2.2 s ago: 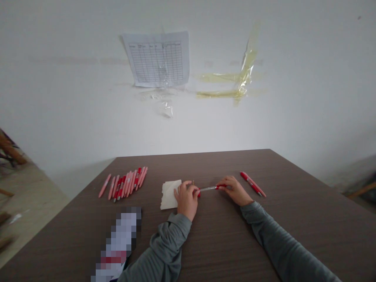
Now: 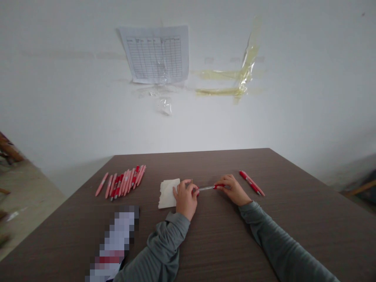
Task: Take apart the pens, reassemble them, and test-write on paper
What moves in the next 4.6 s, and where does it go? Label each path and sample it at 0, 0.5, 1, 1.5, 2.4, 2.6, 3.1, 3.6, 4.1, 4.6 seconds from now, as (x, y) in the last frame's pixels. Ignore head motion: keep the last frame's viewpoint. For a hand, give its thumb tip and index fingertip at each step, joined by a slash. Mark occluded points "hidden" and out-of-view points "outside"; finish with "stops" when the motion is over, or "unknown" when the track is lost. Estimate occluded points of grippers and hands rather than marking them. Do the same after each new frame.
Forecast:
short clear pen tube: (203, 189) (203, 188) (204, 188) (203, 190) (202, 189) (202, 188) (204, 182) (204, 183) (203, 183) (206, 180)
left hand: (196, 191)/(197, 190) (196, 189)/(197, 191) (198, 190)/(197, 190) (195, 190)/(197, 192) (196, 189)/(198, 190) (196, 189)/(198, 189) (190, 191)/(190, 191) (192, 194)/(191, 195) (193, 193)/(193, 197) (191, 188)/(192, 191)

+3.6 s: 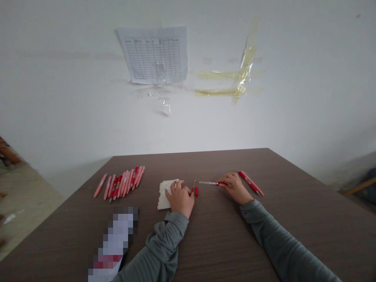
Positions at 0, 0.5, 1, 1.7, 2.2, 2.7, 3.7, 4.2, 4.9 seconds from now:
left hand: (192, 194)/(191, 195) (192, 193)/(192, 197) (191, 188)/(191, 191) (188, 187)/(189, 188) (187, 187)/(189, 189) (188, 187)/(190, 189) (192, 186)/(193, 186) (195, 188)/(196, 187) (194, 187)/(196, 187)

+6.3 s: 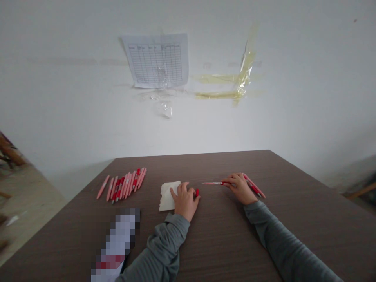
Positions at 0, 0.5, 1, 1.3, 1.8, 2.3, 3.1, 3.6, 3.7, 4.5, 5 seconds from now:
red rubber pen grip: (197, 192) (197, 188) (197, 187) (198, 188) (199, 188) (200, 188) (204, 190) (204, 189) (204, 189) (208, 185) (207, 185)
left hand: (198, 198)/(195, 196) (193, 192)/(194, 190) (193, 190)/(194, 188) (193, 190)/(195, 188) (194, 189)/(196, 188) (195, 190)/(197, 188) (200, 192)/(201, 190) (200, 191)/(201, 190) (201, 192)/(201, 189) (192, 197)/(190, 196) (189, 196)/(190, 197)

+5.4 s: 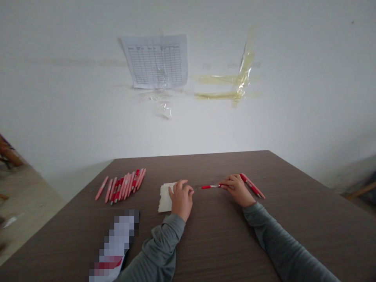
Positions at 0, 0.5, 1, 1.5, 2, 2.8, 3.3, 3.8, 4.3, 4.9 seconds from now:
left hand: (191, 192)/(193, 192) (192, 192)/(194, 193) (192, 193)/(194, 193) (193, 193)/(195, 193) (193, 193)/(195, 193) (195, 193)/(197, 193) (195, 194)/(197, 191) (195, 193)/(197, 192) (193, 193)/(194, 189) (185, 199)/(186, 195)

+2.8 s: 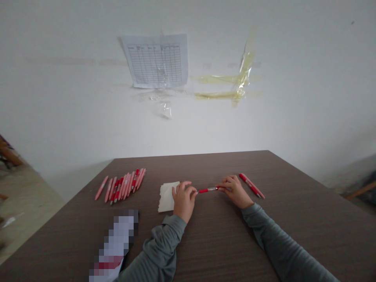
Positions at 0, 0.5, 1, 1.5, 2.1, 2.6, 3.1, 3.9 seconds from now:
left hand: (195, 193)/(197, 193) (195, 194)/(197, 191) (195, 193)/(197, 192) (193, 192)/(194, 189) (185, 198)/(186, 195) (185, 197)/(187, 195) (192, 191)/(192, 192) (194, 190)/(192, 194)

